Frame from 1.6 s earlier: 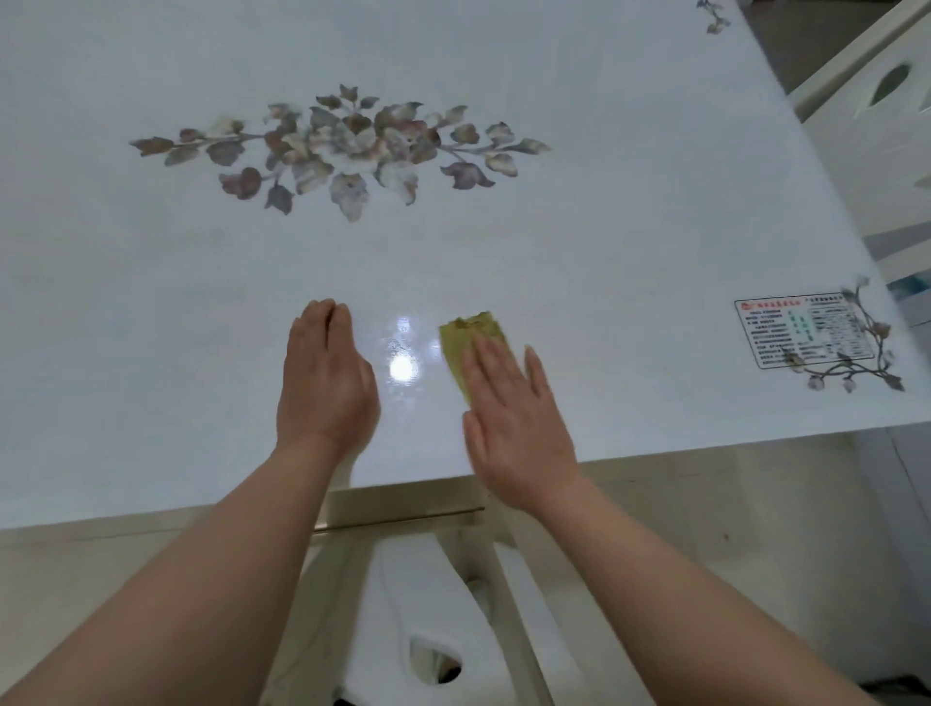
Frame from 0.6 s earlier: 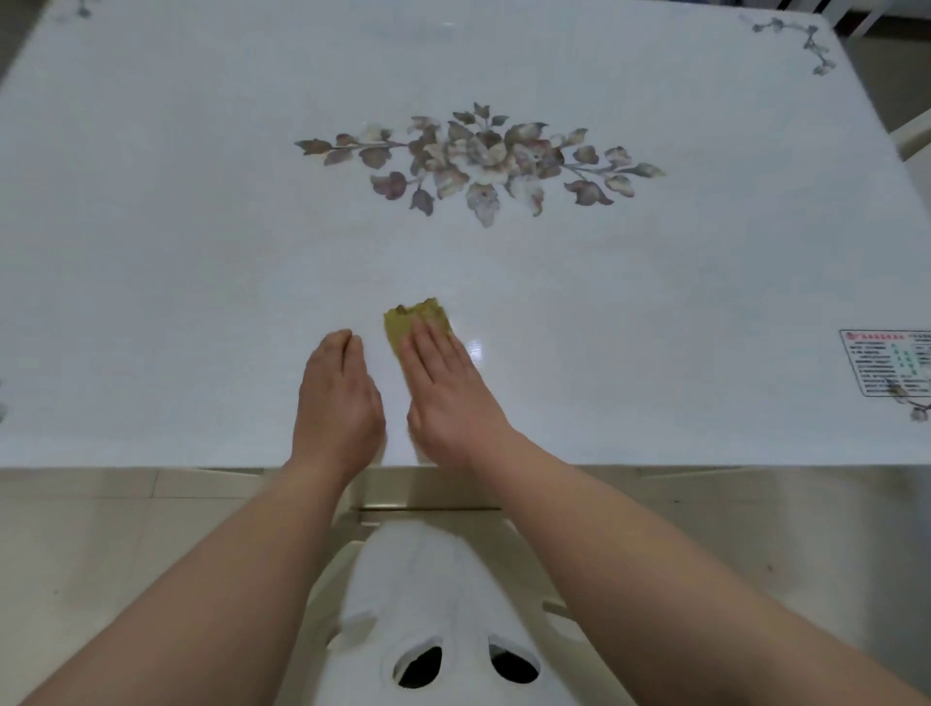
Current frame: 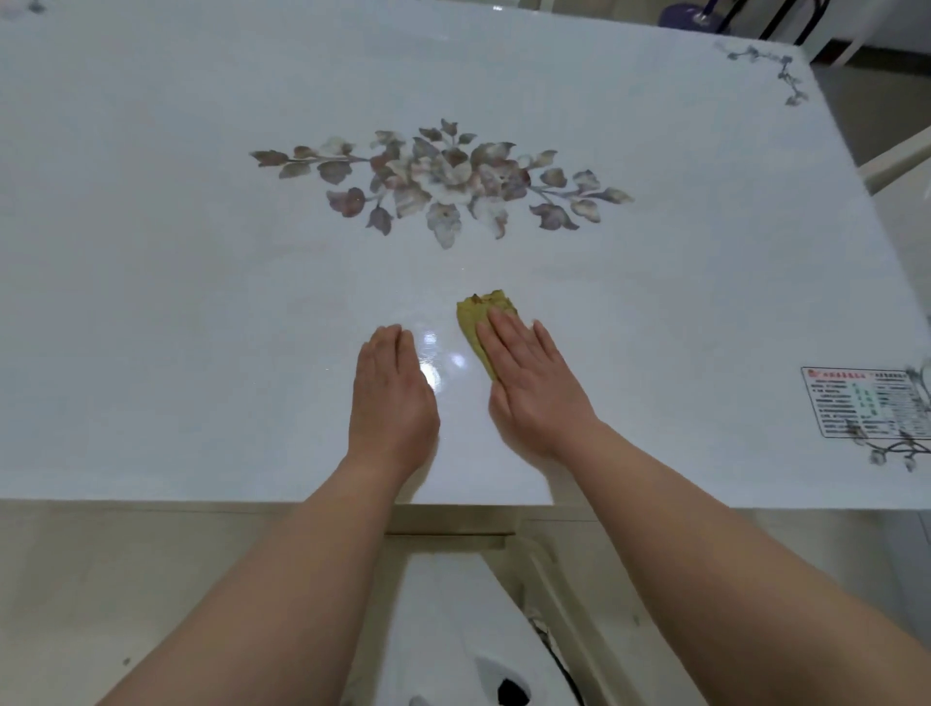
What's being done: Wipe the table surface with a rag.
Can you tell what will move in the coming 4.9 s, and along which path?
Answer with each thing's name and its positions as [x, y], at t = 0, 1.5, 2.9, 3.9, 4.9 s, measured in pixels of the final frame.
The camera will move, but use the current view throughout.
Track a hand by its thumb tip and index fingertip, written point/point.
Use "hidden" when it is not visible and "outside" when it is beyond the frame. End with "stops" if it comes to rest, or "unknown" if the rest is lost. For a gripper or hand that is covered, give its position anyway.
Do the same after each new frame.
yellow-green rag: [484, 323] [720, 267] [783, 380] outside outside
left hand: [406, 379]/[396, 334] [522, 359]/[510, 319] [670, 431]/[650, 407] outside outside
right hand: [498, 380]/[483, 322] [695, 308]/[724, 259] [783, 430]/[786, 374] outside outside

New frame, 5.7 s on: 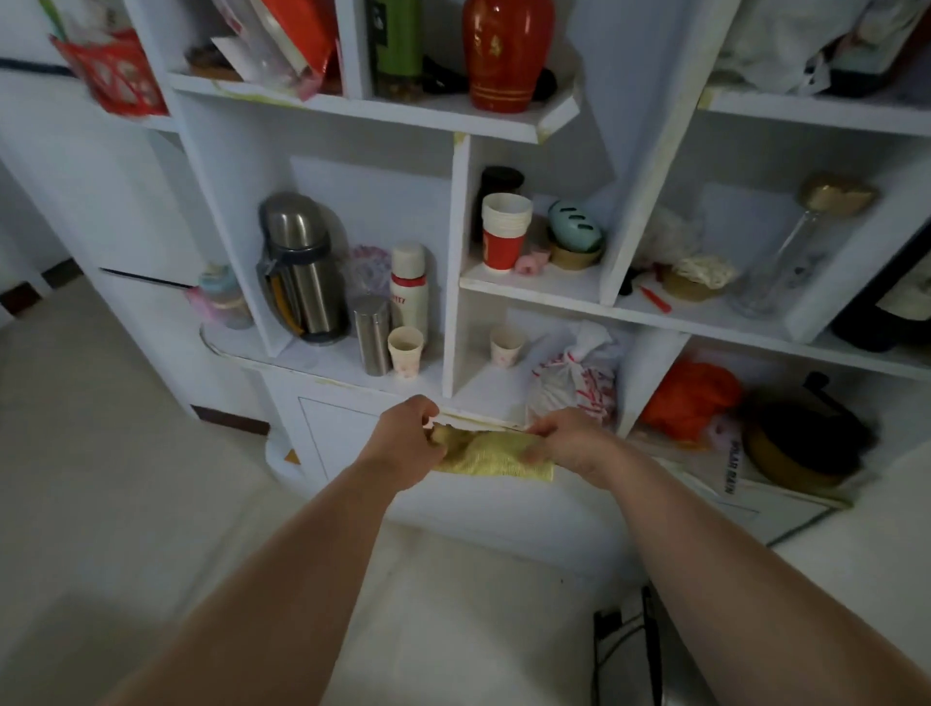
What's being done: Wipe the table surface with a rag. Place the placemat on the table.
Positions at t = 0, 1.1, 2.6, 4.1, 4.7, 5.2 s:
yellow-green rag: [490, 453] [497, 395] [482, 391] stops
gray woven placemat: hidden hidden [767, 674] [722, 685] [755, 681] [792, 581]
left hand: [436, 444]/[439, 418] [466, 396]/[476, 377] [712, 590]/[698, 565] [681, 672]/[658, 657] [723, 652]/[715, 641] [720, 537]/[696, 525]
right hand: [520, 464]/[519, 440] [519, 394]/[514, 390] [835, 684]/[817, 681] outside [765, 700]/outside [817, 596]/[824, 625]

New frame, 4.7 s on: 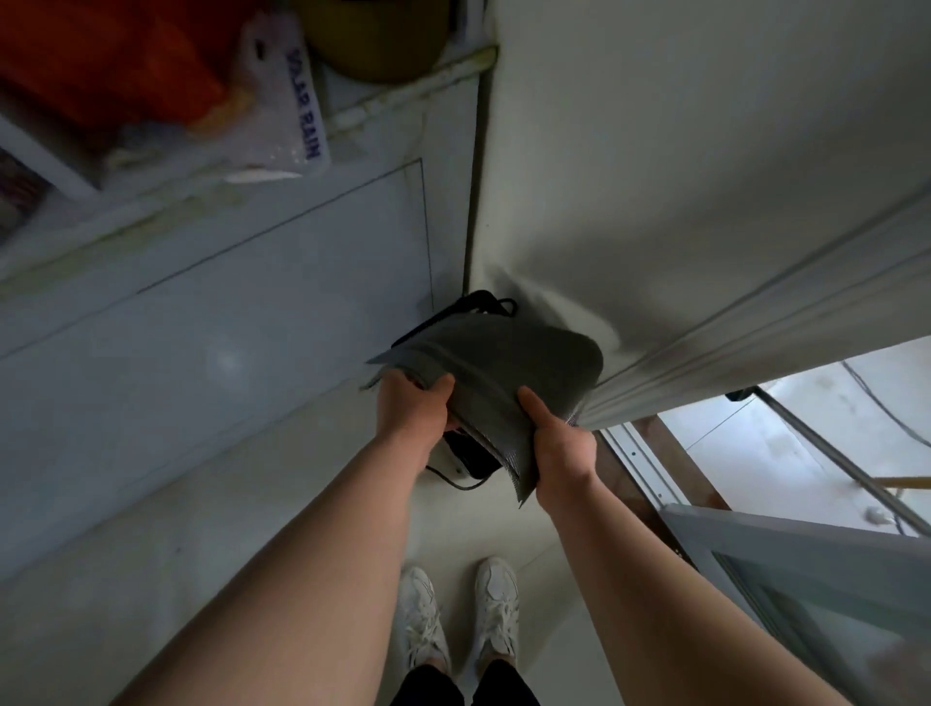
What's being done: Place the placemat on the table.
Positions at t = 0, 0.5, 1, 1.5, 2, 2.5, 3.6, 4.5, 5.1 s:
gray woven placemat: [492, 378] [266, 254] hidden hidden hidden hidden hidden hidden hidden
left hand: [450, 375]/[443, 365] [119, 270]/[126, 271] unknown
right hand: [510, 389]/[527, 415] [336, 242]/[436, 283] unknown

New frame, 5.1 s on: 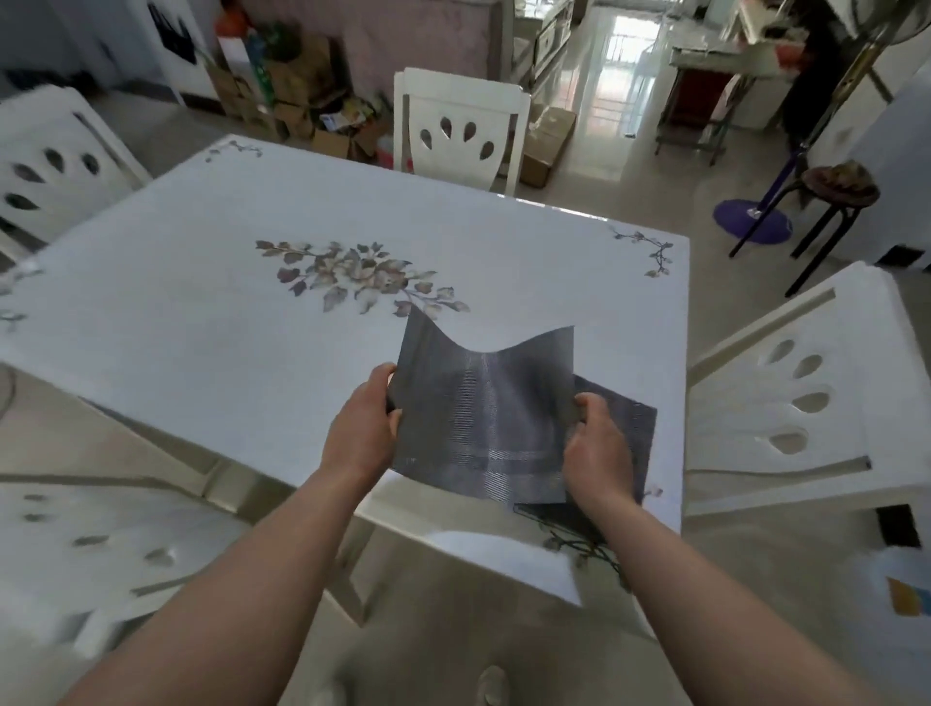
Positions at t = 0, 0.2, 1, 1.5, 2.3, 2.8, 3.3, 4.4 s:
gray woven placemat: [483, 415] [414, 402] [242, 377] [248, 373] [261, 385] [259, 389] stops
left hand: [394, 408]/[403, 369] [313, 402]/[314, 356] [98, 359]/[135, 347] [112, 364]/[141, 353] [147, 370]/[171, 358] [145, 373]/[164, 375] [143, 375]/[153, 379] [277, 371]/[295, 363]
right hand: [589, 427]/[578, 395] [521, 410]/[510, 378] [313, 399]/[317, 366] [318, 398]/[327, 368] [300, 433]/[328, 396] [295, 444]/[328, 402] [291, 449]/[325, 406] [363, 464]/[404, 434]

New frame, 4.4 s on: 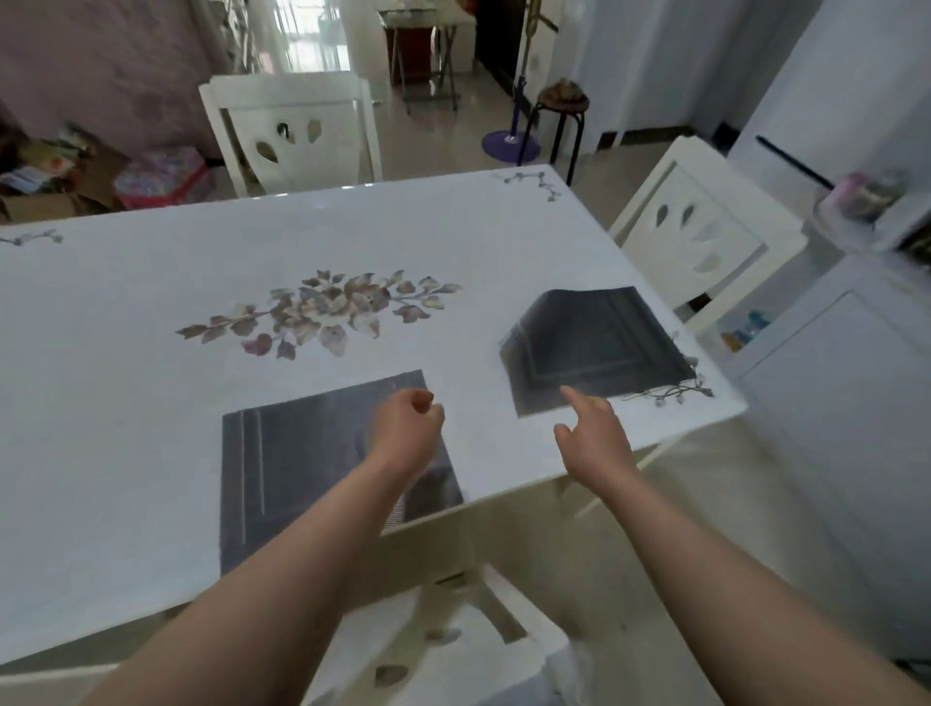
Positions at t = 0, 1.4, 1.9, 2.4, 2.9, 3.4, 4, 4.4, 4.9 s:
gray woven placemat: [594, 345] [583, 345] [583, 303] [605, 279] [576, 269] [535, 270] [503, 290] [501, 296] [530, 276]
left hand: [433, 401]/[427, 391] [536, 364]/[508, 325] [554, 323]/[528, 284] [604, 316]/[573, 283] [583, 313]/[549, 299] [559, 310]/[527, 291] [535, 333]/[529, 337] [529, 335]/[527, 350] [554, 321]/[563, 328]
right hand: [562, 420]/[566, 382] [644, 369]/[666, 345] [640, 308]/[639, 288] [656, 260]/[640, 241] [621, 243]/[606, 226] [559, 234]/[540, 228] [519, 245]/[497, 239] [509, 239]/[513, 243] [531, 213]/[540, 223]

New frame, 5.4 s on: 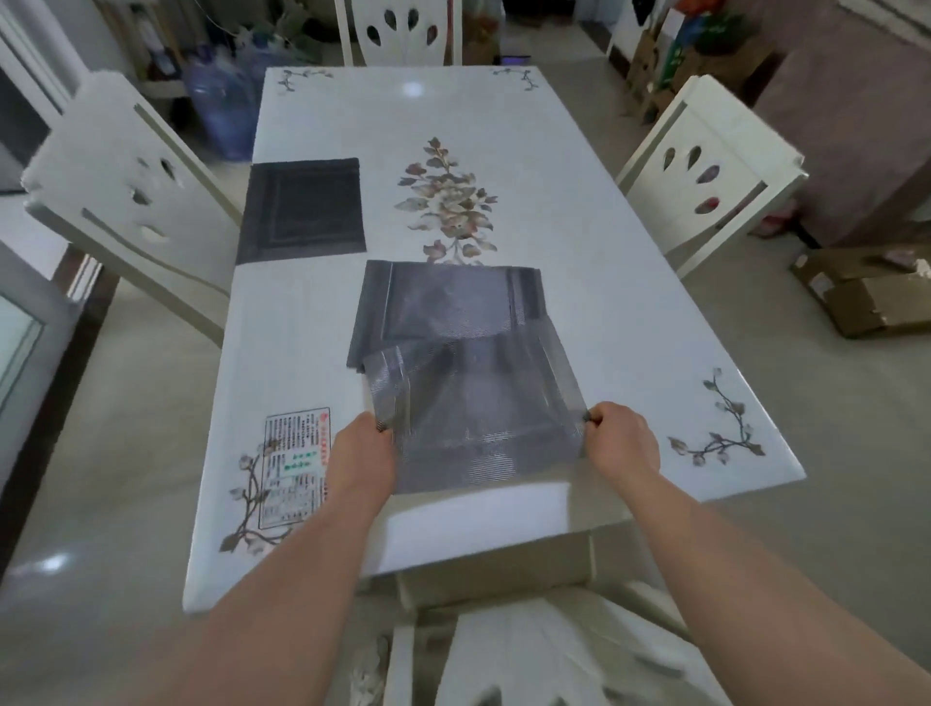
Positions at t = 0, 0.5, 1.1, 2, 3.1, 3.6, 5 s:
gray woven placemat: [477, 408] [501, 454] [502, 452] [503, 455] [507, 463] stops
stack of gray woven placemats: [451, 306] [451, 306] [451, 306] [451, 306] [451, 306] [449, 322] [570, 302]
left hand: [378, 431]/[379, 441] [393, 520]/[383, 470] [397, 534]/[397, 488] [396, 538]/[389, 481] [392, 376]/[370, 365] [385, 352]/[338, 328] [499, 328]/[495, 246]
right hand: [604, 428]/[589, 431] [633, 468]/[615, 444] [638, 481]/[626, 465] [639, 486]/[629, 478] [563, 359]/[567, 335] [511, 344]/[521, 300] [654, 311]/[646, 285]

